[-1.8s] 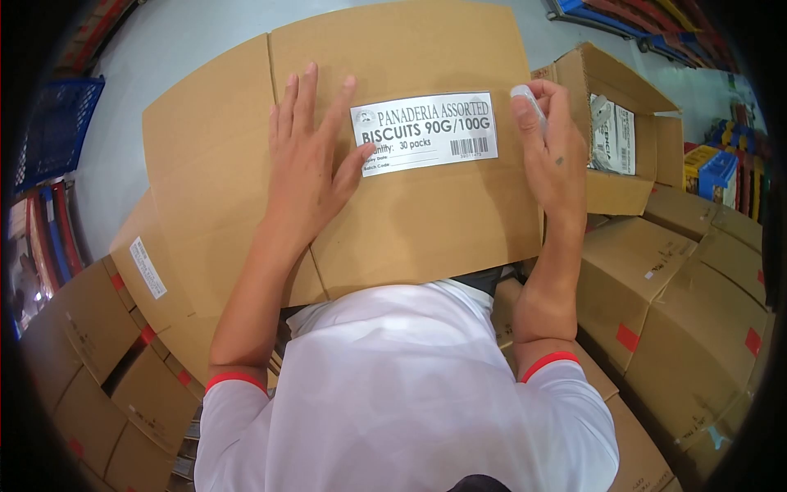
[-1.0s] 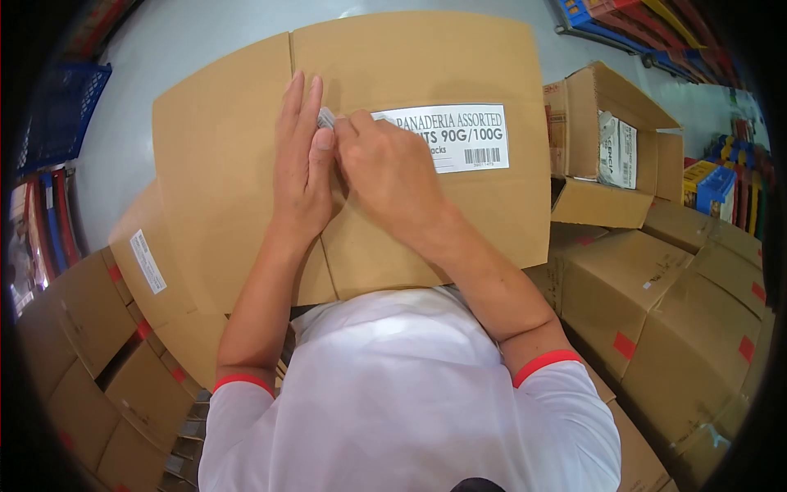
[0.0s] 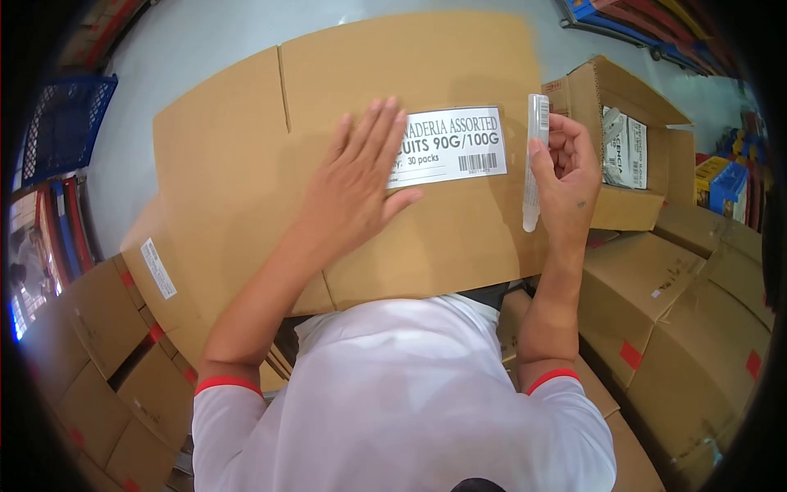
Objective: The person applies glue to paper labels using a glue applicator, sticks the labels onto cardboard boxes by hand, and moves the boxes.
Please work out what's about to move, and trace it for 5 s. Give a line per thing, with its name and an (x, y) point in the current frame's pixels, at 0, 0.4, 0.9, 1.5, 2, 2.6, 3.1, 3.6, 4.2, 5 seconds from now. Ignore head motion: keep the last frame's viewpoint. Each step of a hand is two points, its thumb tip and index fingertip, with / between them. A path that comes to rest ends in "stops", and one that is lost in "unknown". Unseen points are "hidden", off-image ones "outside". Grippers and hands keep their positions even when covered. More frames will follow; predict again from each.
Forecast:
clear glue applicator tube: (535, 160) (562, 167) (540, 170) (514, 141) (542, 129) (629, 141) (625, 203) (650, 171) (521, 216) (491, 184)
flattened cardboard box: (363, 170) (363, 170) (350, 172) (275, 190) (199, 311) hidden hidden hidden hidden hidden
white printed biscuit label: hidden hidden hidden hidden hidden (593, 137) (591, 126) (621, 125) (436, 131) (430, 135)
left hand: (420, 192)/(400, 115) (528, 231)/(538, 158) (183, 202)/(159, 199) (119, 283)/(118, 278) (244, 383)/(241, 381) (162, 173)/(151, 161) (183, 163)/(165, 149) (193, 147)/(169, 123) (442, 118)/(443, 112) (444, 132)/(447, 122)
right hand: (529, 138)/(542, 118) (568, 144)/(578, 122) (543, 149)/(547, 124) (526, 111)/(521, 63) (547, 89)/(530, 61) (623, 141)/(629, 143) (591, 175)/(593, 164) (639, 164)/(637, 163) (485, 192)/(504, 136) (459, 168)/(487, 82)

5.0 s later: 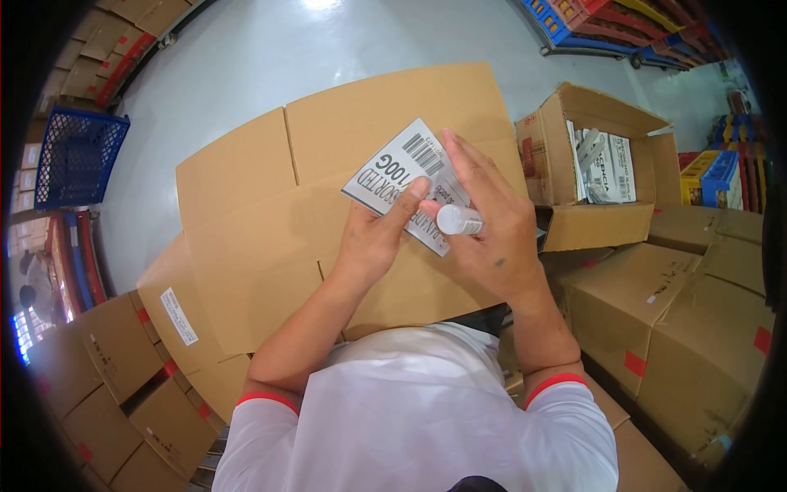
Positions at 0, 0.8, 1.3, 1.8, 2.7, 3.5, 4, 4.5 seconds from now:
clear glue applicator tube: (460, 220) (503, 213) (462, 246) (471, 241) (581, 225) (677, 187) (463, 143) (453, 160)
white printed biscuit label: (408, 184) (423, 207) (425, 210) (431, 218) (461, 247) (414, 207) (415, 203) (410, 201)
left hand: (419, 181)/(424, 171) (441, 204)/(441, 180) (420, 188)/(432, 187) (425, 201)/(437, 201) (451, 232)/(465, 218) (353, 207)/(364, 208) (353, 229)/(377, 217) (444, 270)/(444, 222)
right hand: (434, 209)/(447, 135) (478, 205)/(471, 176) (444, 216)/(434, 169) (457, 218)/(448, 189) (547, 219)/(549, 211) (704, 187)/(680, 163) (451, 143)/(454, 125) (437, 161)/(437, 144)

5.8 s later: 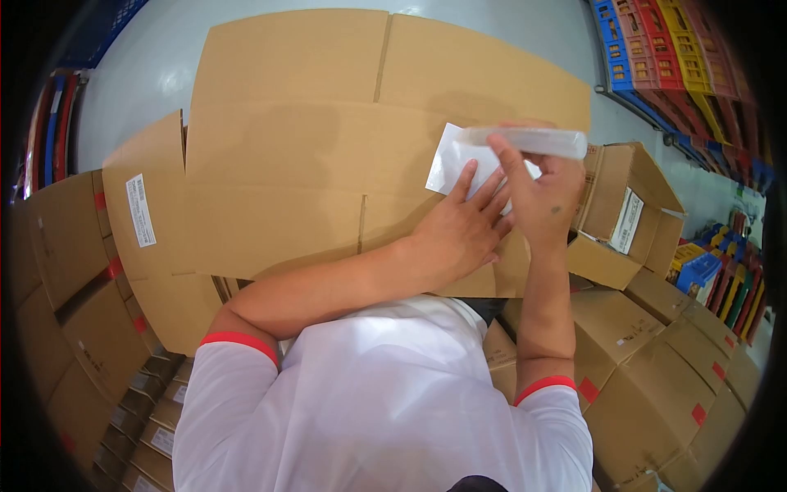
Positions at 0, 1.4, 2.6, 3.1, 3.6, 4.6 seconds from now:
clear glue applicator tube: (524, 140) (583, 222) (545, 214) (605, 249) (619, 266) (613, 193)
white printed biscuit label: (482, 166) (484, 175) (485, 174) (488, 177) (481, 157) (499, 150)
left hand: (496, 255)/(512, 213) (493, 218)/(506, 185) (457, 169)/(477, 161) (465, 170)/(483, 169) (492, 187)/(504, 157) (451, 121)/(442, 118)
right hand: (487, 142)/(496, 134) (568, 214)/(575, 209) (519, 209)/(527, 202) (593, 240)/(600, 231) (604, 251)/(615, 240) (582, 182)/(582, 186)

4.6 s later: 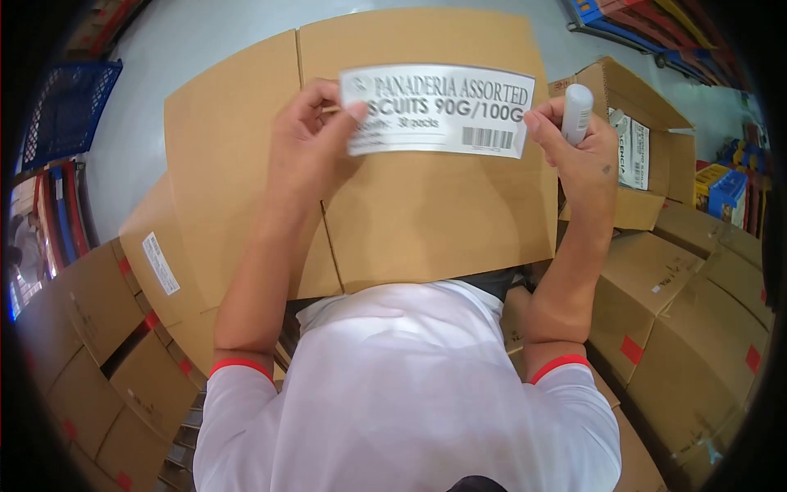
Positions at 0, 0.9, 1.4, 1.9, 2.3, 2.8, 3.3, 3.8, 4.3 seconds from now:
clear glue applicator tube: (575, 113) (528, 118) (498, 118) (484, 106) (400, 94) (441, 151) (532, 134) (577, 137) (551, 161)
white printed biscuit label: (437, 112) (447, 134) stops
left hand: (354, 103)/(350, 104) (393, 137)/(379, 129) (381, 131)/(377, 85) (333, 31)/(316, 17) (319, 35)/(305, 21) (367, 141)/(379, 99) (381, 228)/(393, 168) (527, 208)/(541, 140) (199, 185)/(162, 178)
right hand: (533, 113)/(538, 118) (512, 124)/(523, 118) (494, 127)/(510, 86) (488, 129)/(488, 101) (412, 123)/(411, 90) (452, 171)/(449, 135) (526, 124)/(541, 89) (582, 121)/(591, 94) (555, 147)/(556, 121)

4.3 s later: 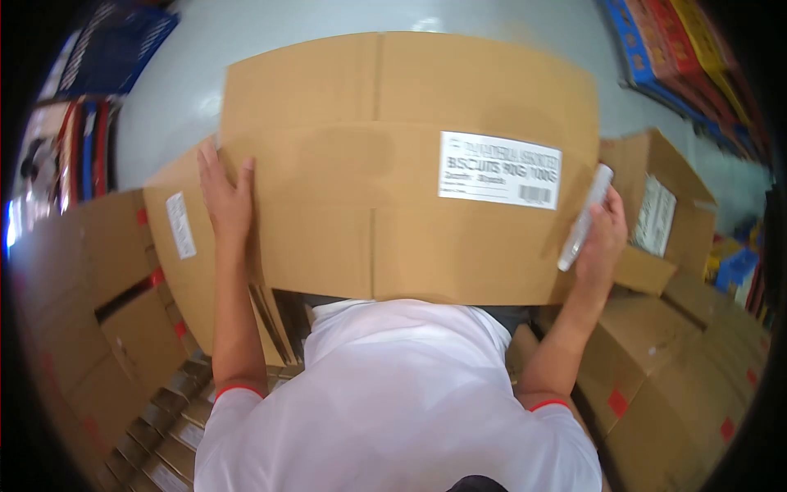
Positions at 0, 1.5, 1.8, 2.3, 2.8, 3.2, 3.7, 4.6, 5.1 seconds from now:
clear glue applicator tube: (585, 216) (572, 83) (512, 128) (540, 78) (642, 156) (624, 290) (629, 221) (576, 250) (546, 233)
stack of flattened cardboard boxes: hidden (421, 59) (414, 84) (419, 44) (417, 23) (470, 161) (455, 164) (421, 163) (412, 163)
white printed biscuit label: hidden hidden hidden hidden hidden (656, 200) (636, 193) (620, 143) (525, 150)
left hand: (247, 160)/(210, 143) (327, 120)/(313, 117) (318, 115)/(320, 129) (301, 61)/(299, 82) (156, 107)/(172, 108) (198, 199)/(202, 188) (254, 115)/(235, 75) (424, 4)/(396, 20) (502, 232)/(535, 155)
right hand: (593, 205)/(598, 180) (553, 73)/(554, 78) (498, 119)/(505, 132) (523, 76)/(533, 95) (616, 140)/(610, 127) (602, 295)/(606, 253) (617, 229)/(635, 223) (595, 225)/(601, 198) (555, 211)/(555, 190)

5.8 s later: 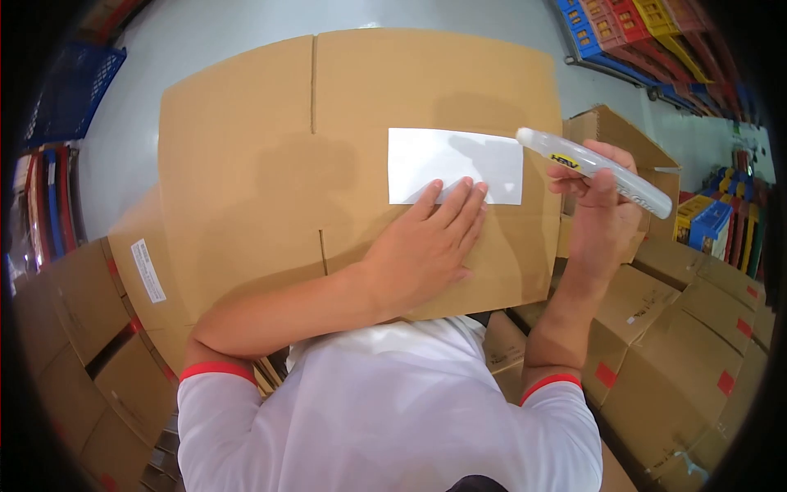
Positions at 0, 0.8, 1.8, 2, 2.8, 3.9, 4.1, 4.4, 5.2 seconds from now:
clear glue applicator tube: (594, 171) (440, 182) (447, 110) (453, 111) (581, 154) (451, 178) (471, 180) (568, 202) (613, 226)
white printed biscuit label: (455, 166) (442, 161) (434, 159) (433, 161) (463, 168) (453, 167) (452, 168) (461, 172) (463, 156)
left hand: (462, 270)/(480, 206) (458, 266)/(461, 231) (472, 255)/(482, 204) (473, 256)/(483, 205) (474, 248)/(496, 195) (416, 164)/(428, 153) (413, 166)/(430, 152) (420, 168)/(434, 157) (444, 180)/(453, 147)
right hand: (620, 170)/(584, 147) (415, 199)/(407, 183) (420, 122)/(422, 111) (422, 123)/(426, 115) (565, 151)/(566, 141) (416, 196)/(418, 178) (440, 196)/(442, 183) (546, 199)/(549, 192) (586, 212)/(597, 191)

